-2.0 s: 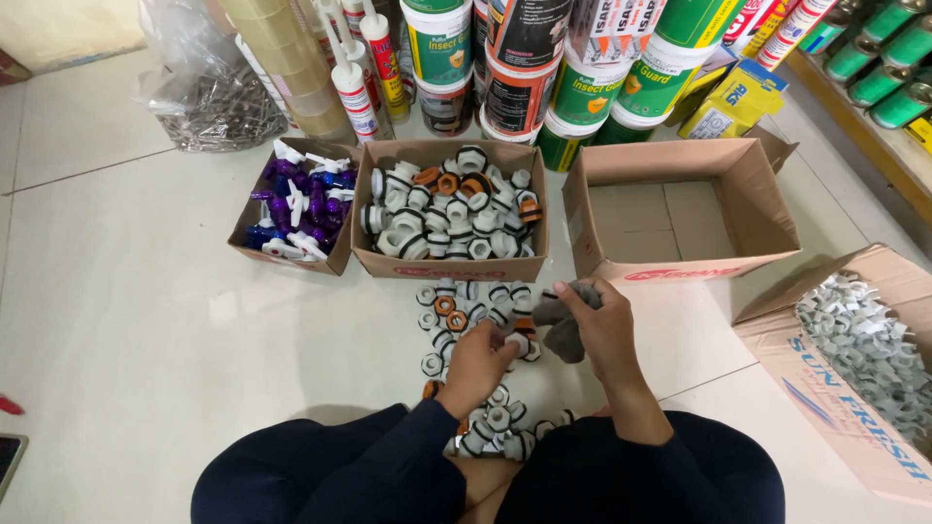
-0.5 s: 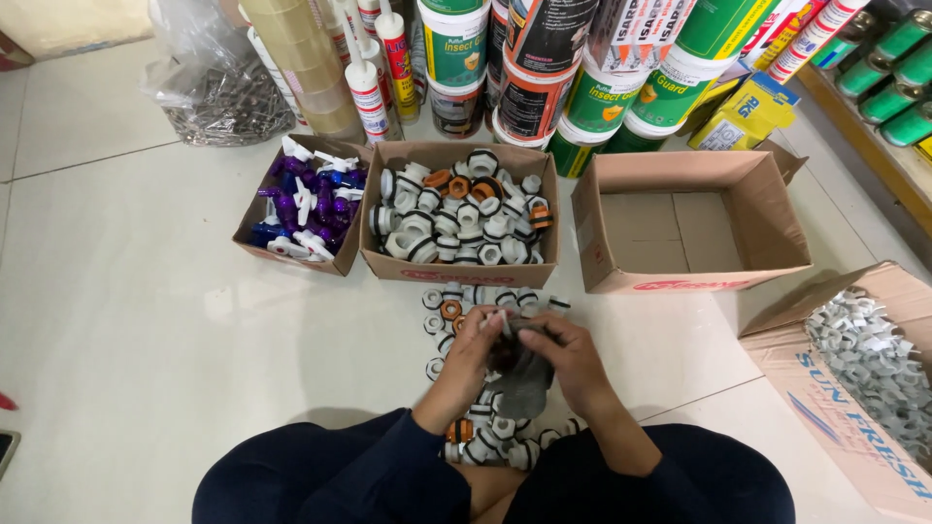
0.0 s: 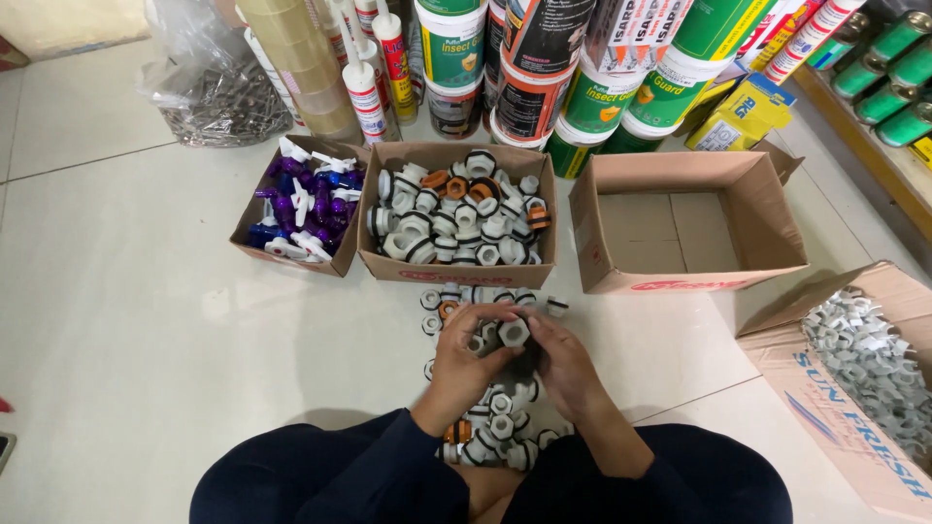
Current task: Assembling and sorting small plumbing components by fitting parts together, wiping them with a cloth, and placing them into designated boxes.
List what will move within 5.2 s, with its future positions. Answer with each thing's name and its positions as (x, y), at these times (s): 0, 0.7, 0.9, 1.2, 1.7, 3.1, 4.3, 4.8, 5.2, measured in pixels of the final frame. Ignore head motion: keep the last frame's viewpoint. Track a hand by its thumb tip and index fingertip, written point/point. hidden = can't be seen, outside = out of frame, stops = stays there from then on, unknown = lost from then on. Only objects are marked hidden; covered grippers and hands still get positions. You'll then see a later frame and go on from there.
grey wiping cloth: (524, 361) (609, 331) (611, 329) (604, 325) (588, 331) (522, 355) (624, 315) (619, 315) (606, 316)
white plastic fitting with black gasket: (513, 333) (519, 239) (511, 199) hidden hidden hidden hidden hidden hidden
white plastic fitting with black gasket: (568, 431) (568, 431) (568, 431) (568, 431) (566, 430) (489, 334) (531, 243) hidden hidden
white plastic fitting with black gasket: (555, 307) (555, 307) (555, 307) (555, 307) (555, 307) (555, 307) (555, 307) (533, 314) (514, 320)
left hand: (524, 346)/(513, 318) (530, 229)/(513, 237) (517, 200)/(488, 202) (555, 362)/(550, 351) (556, 427)/(558, 415) (516, 344)/(495, 318) (528, 238)/(506, 246) (556, 332)/(562, 311) (558, 349)/(552, 334)
right hand: (535, 318)/(516, 309) (602, 285)/(615, 305) (608, 285)/(620, 303) (598, 282)/(612, 302) (582, 290)/(602, 312) (512, 340)/(530, 335) (655, 295)/(650, 287) (647, 290)/(638, 284) (630, 286)/(618, 282)

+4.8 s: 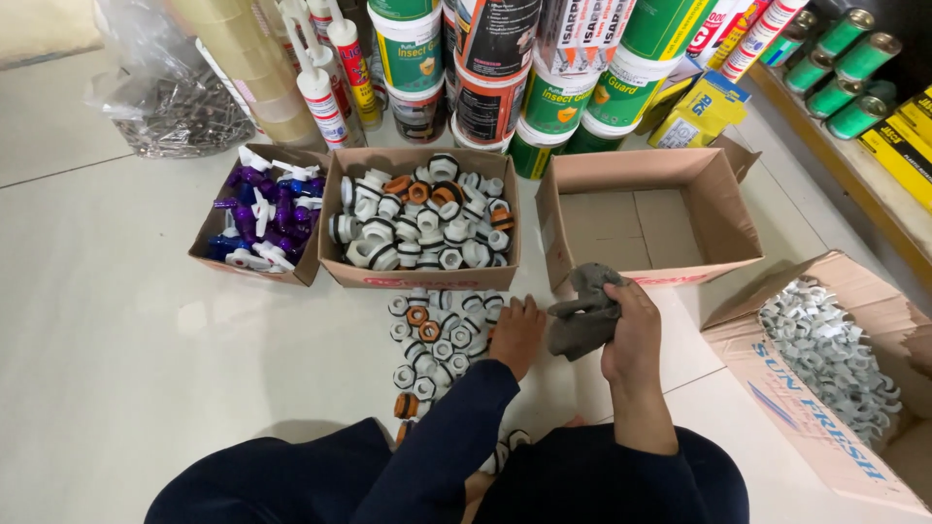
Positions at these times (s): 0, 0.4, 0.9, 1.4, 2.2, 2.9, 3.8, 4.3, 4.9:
grey wiping cloth: (585, 311) (572, 313) (470, 344) (470, 347) (473, 367) (467, 376) (584, 305) (566, 301) (515, 320)
white plastic fitting with black gasket: (504, 315) (483, 321) (454, 331) (457, 341) (462, 323) (450, 335) (500, 237) hidden hidden
orange plastic fitting with black gasket: (499, 342) (499, 342) (499, 342) (499, 342) (499, 342) (499, 342) (499, 342) (488, 334) (474, 324)
left hand: (531, 331)/(536, 310) (530, 348)/(525, 333) (449, 330)/(455, 311) (470, 345)/(453, 323) (468, 337)/(457, 307) (451, 329)/(455, 337) (512, 240)/(512, 244) (498, 355)/(496, 345) (480, 325)/(465, 319)
right hand: (611, 286)/(603, 280) (594, 283)/(583, 279) (475, 337)/(468, 319) (470, 338)/(473, 315) (483, 340)/(475, 328) (465, 349)/(469, 337) (626, 272)/(617, 279) (595, 265)/(587, 272) (528, 296)/(525, 291)

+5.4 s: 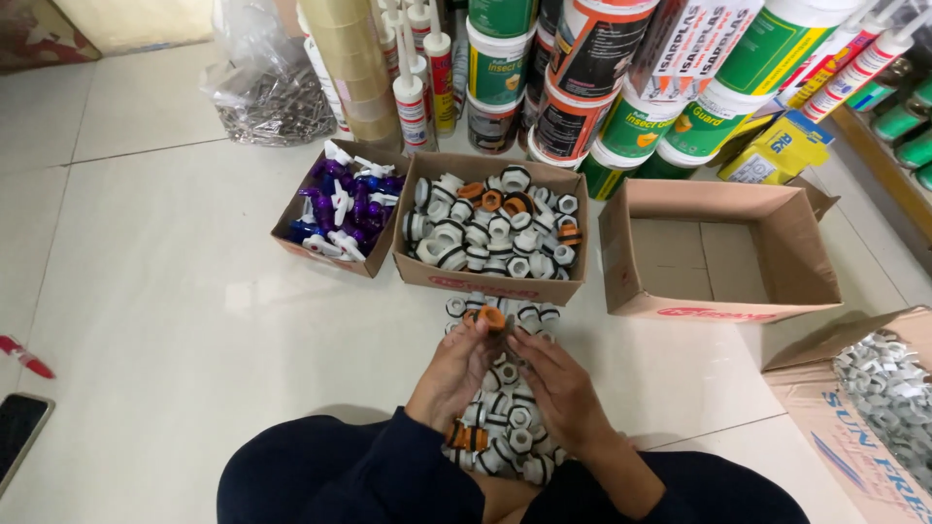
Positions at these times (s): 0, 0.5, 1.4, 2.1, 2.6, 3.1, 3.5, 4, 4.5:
grey wiping cloth: (510, 342) (552, 358) (521, 355) (550, 364) (557, 361) (634, 336) (626, 352) (606, 348) (556, 347)
orange plastic fitting with black gasket: (492, 319) (506, 332) (508, 341) (522, 348) (502, 349) (544, 227) (556, 207) stops
white plastic fitting with black gasket: hidden hidden hidden hidden hidden (544, 391) (544, 391) (541, 386) (524, 355)
left hand: (482, 321)/(490, 325) (492, 323)/(512, 320) (502, 343)/(516, 337) (518, 340)/(537, 339) (483, 338)/(490, 357) (529, 213)/(551, 238) (561, 338)/(551, 327) (537, 416)/(542, 404) (518, 346)/(526, 344)
right hand: (520, 370)/(510, 339) (583, 332)/(565, 315) (520, 367)/(523, 325) (540, 347)/(541, 328) (514, 369)/(508, 352) (641, 309)/(642, 299) (648, 340)/(644, 319) (623, 340)/(638, 346) (558, 334)/(567, 336)

